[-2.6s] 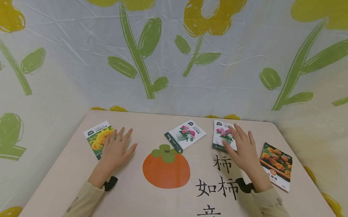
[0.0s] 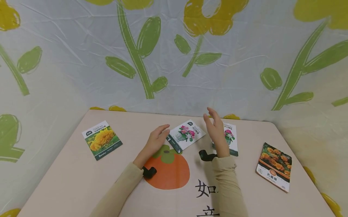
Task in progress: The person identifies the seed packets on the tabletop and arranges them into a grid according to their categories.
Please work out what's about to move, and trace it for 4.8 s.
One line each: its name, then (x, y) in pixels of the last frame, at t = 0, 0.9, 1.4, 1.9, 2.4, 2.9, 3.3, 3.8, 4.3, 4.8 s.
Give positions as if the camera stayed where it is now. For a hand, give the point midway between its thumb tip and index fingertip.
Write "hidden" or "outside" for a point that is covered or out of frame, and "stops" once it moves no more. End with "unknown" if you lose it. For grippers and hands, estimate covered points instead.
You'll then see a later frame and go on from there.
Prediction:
left hand: (174, 128) (179, 132) (180, 135) unknown
right hand: (212, 111) (202, 123) (198, 127) (196, 128) (196, 127) (196, 128) stops

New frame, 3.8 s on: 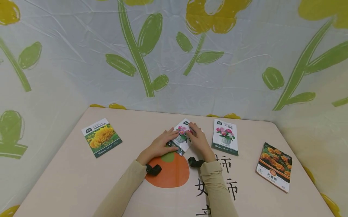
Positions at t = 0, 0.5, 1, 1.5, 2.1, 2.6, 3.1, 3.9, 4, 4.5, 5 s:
right hand: (194, 127) (195, 126) (195, 129) (194, 132) (193, 132) (191, 132) (189, 131) (196, 126) (200, 124) (218, 121) (228, 127)

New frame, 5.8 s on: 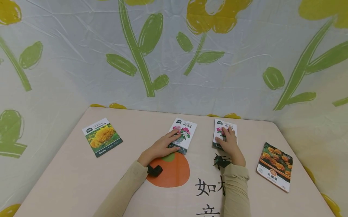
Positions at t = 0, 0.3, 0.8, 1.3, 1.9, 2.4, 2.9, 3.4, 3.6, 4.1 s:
pink flower seed packet: (182, 134) hidden hidden hidden (177, 134) (175, 134) (172, 133) (169, 132) stops

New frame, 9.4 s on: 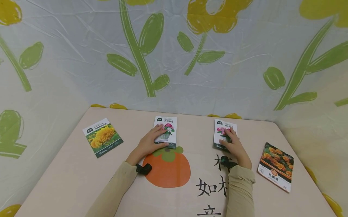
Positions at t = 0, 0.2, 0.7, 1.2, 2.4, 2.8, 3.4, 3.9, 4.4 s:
pink flower seed packet: (225, 136) (225, 136) (224, 135) hidden (221, 135) (221, 135) (219, 135) (218, 135) (216, 134)

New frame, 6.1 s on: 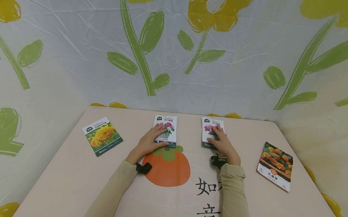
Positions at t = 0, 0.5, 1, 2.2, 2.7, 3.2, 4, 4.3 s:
pink flower seed packet: (213, 133) (212, 133) hidden (207, 133) (205, 133) (202, 133) (200, 134) (198, 134)

